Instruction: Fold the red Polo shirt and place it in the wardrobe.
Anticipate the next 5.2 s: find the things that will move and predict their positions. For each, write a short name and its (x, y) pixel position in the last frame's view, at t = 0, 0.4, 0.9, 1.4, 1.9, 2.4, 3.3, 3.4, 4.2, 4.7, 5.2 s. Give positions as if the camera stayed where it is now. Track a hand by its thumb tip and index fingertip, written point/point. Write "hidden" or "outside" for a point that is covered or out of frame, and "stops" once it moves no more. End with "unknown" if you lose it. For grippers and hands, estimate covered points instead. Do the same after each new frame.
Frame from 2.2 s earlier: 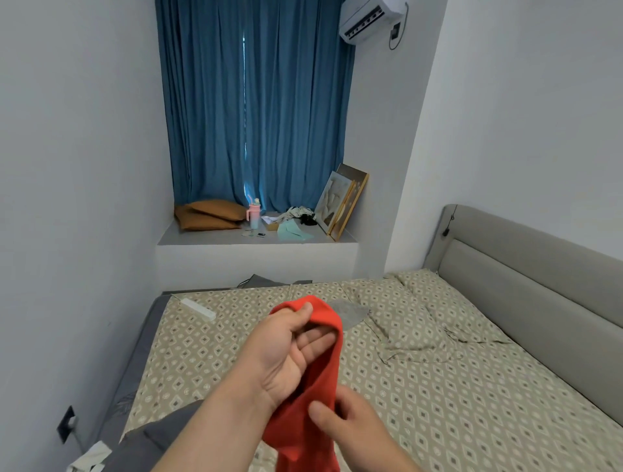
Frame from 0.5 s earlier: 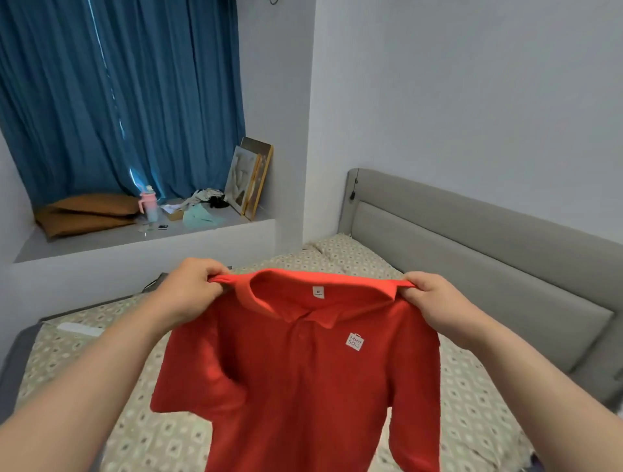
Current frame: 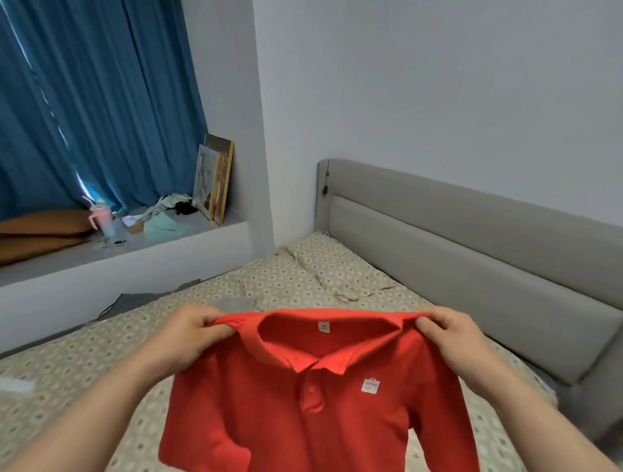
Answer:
red polo shirt: (316, 418) (370, 354) (360, 364) (327, 432) (228, 450) (307, 438) (388, 437) (391, 428) (402, 412) (392, 404) (394, 401)
left hand: (236, 332)/(224, 345) (301, 283)/(291, 296) (315, 290)/(306, 304) (311, 339)/(300, 350) (268, 298)/(256, 305) (339, 302)/(323, 306) (384, 357)/(372, 359) (386, 351)/(375, 353) (361, 345)/(356, 348) (340, 349)/(340, 348) (349, 357)/(350, 355)
right hand: (417, 321)/(407, 324) (451, 296)/(445, 297) (431, 340)/(426, 340) (410, 405)/(409, 401) (376, 404)/(384, 404) (450, 389)/(458, 398) (455, 404)/(455, 408) (455, 396)/(455, 401) (376, 380)/(381, 369) stops

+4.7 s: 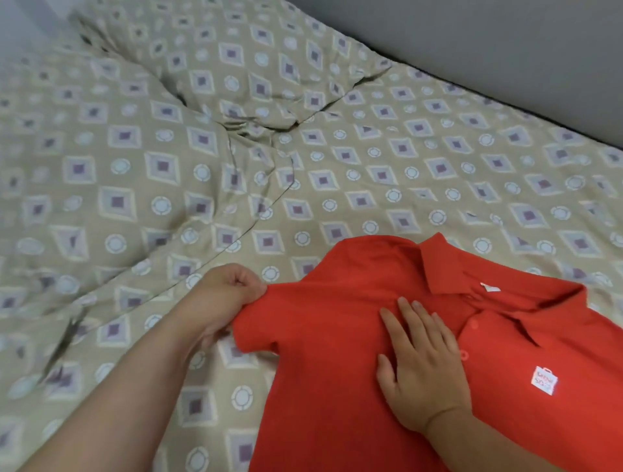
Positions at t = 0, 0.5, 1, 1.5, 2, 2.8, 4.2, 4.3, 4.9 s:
red polo shirt: (433, 418) (442, 412) (438, 410) (438, 416) (438, 419) (434, 421) (431, 461) (431, 461) (438, 454)
left hand: (264, 289)/(260, 295) (290, 327)/(295, 306) (242, 280)/(247, 280) (271, 293)/(266, 292) (285, 279)/(271, 289) (299, 238)/(283, 244) (370, 324)/(352, 280) (371, 322)/(352, 278) outside
right hand: (382, 358)/(385, 315) (381, 358)/(384, 315) (382, 358)/(385, 312) (382, 357)/(385, 315) (383, 355)/(385, 314) (382, 354)/(387, 313) outside outside outside

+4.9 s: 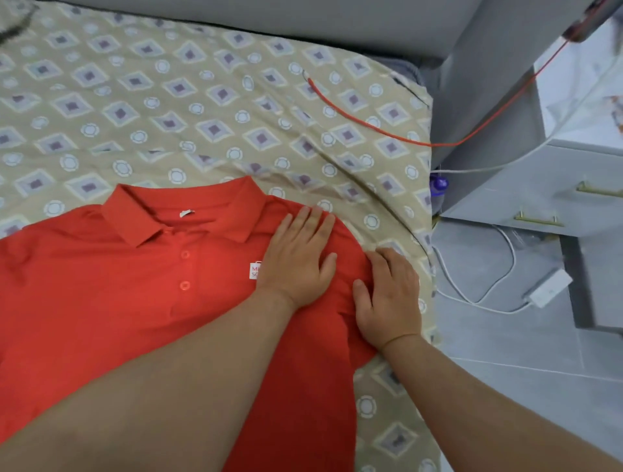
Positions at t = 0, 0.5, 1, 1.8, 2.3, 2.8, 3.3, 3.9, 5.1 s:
red polo shirt: (185, 375) (189, 375) (180, 382) (183, 377) (183, 378) (188, 388) (188, 387) (190, 396) (182, 391)
left hand: (330, 254)/(324, 217) (332, 251)/(323, 209) (331, 250)/(319, 205) (344, 271)/(320, 203) (346, 271)/(321, 211) (344, 254)/(320, 201) (374, 323)/(367, 236) (149, 328)/(135, 286) outside
right hand: (359, 279)/(368, 256) (385, 292)/(395, 295) (376, 306)/(396, 288) (359, 229)/(366, 247) (368, 215)/(379, 213) (392, 260)/(391, 263) (384, 264)/(380, 255) (267, 270)/(282, 269) (207, 301)/(228, 258)

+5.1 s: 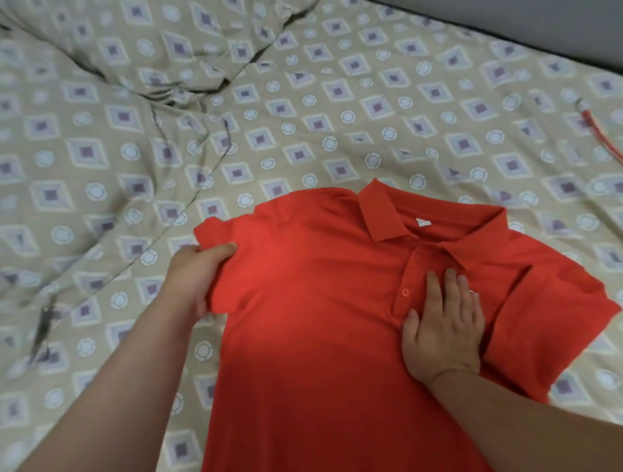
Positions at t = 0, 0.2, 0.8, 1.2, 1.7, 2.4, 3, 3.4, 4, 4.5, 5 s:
red polo shirt: (365, 380) (365, 376) (366, 378) (367, 377) (367, 380) (365, 377) (371, 378) (371, 375) (367, 428) outside outside
left hand: (236, 246)/(230, 251) (229, 259)/(226, 242) (306, 254)/(286, 219) (311, 255)/(282, 219) (300, 230)/(290, 243) (349, 218)/(344, 183) (346, 217)/(341, 189) (327, 247)/(351, 197) (299, 265)/(294, 262) outside/(232, 468) outside
right hand: (414, 310)/(438, 275) (413, 310)/(438, 275) (413, 311)/(437, 275) (413, 310)/(436, 276) (416, 311)/(436, 275) (416, 311)/(435, 276) (570, 265)/(576, 241) (506, 290)/(533, 262) (536, 355)/(562, 373) outside outside

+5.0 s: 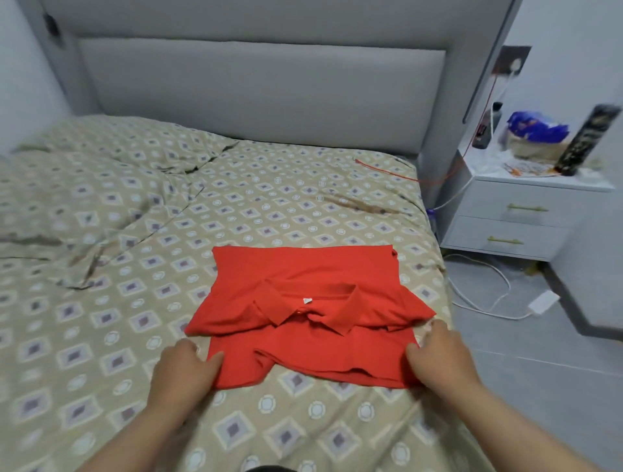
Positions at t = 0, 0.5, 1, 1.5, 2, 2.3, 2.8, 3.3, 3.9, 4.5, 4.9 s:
red polo shirt: (310, 316) (307, 333) (306, 343) (307, 340) (307, 337) (309, 335) (309, 335) (308, 337) (304, 339) (305, 338) (302, 333)
left hand: (215, 350)/(195, 357) (151, 382)/(145, 402) (241, 352)/(236, 315) (259, 350)/(262, 342) (221, 387)/(223, 356) (204, 341)/(194, 345) (198, 339)/(194, 342) (191, 354)/(194, 350) (326, 369)/(304, 322) (392, 334)/(373, 312) (417, 299)/(396, 307)
right hand: (415, 346)/(428, 339) (462, 386)/(466, 397) (392, 345)/(390, 313) (356, 344)/(354, 339) (402, 371)/(394, 351) (409, 328)/(423, 329) (414, 330)/(426, 328) (421, 338)/(427, 349) (392, 339)/(398, 345) (404, 345)/(399, 322) (383, 351)/(379, 343)

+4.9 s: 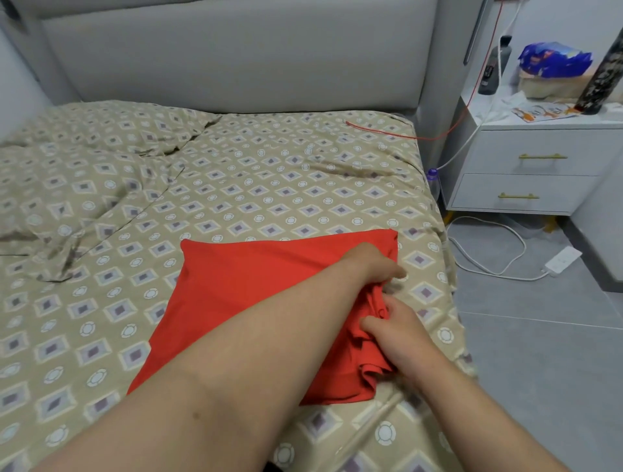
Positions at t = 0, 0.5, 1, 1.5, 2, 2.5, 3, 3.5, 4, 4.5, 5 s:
red polo shirt: (277, 311) (251, 297) (218, 309) (213, 319) (207, 320) (213, 325) (240, 316) (328, 329) (360, 327) (366, 326) (378, 341)
left hand: (404, 267)/(382, 277) (236, 252)/(236, 252) (164, 280)/(163, 292) (170, 345)/(167, 337) (156, 345)/(148, 351) (157, 347)/(167, 358) (250, 369)/(258, 373) (298, 377)/(275, 418) (286, 284)/(262, 287) (287, 313)/(279, 316) (322, 330)/(311, 319)
right hand: (365, 326)/(359, 317) (218, 310)/(218, 299) (182, 327)/(191, 307) (245, 364)/(261, 350) (241, 362)/(255, 364) (266, 371)/(265, 373) (297, 336)/(295, 342) (394, 323)/(400, 302) (427, 308)/(440, 309) (452, 288)/(454, 291) (436, 309)/(438, 306)

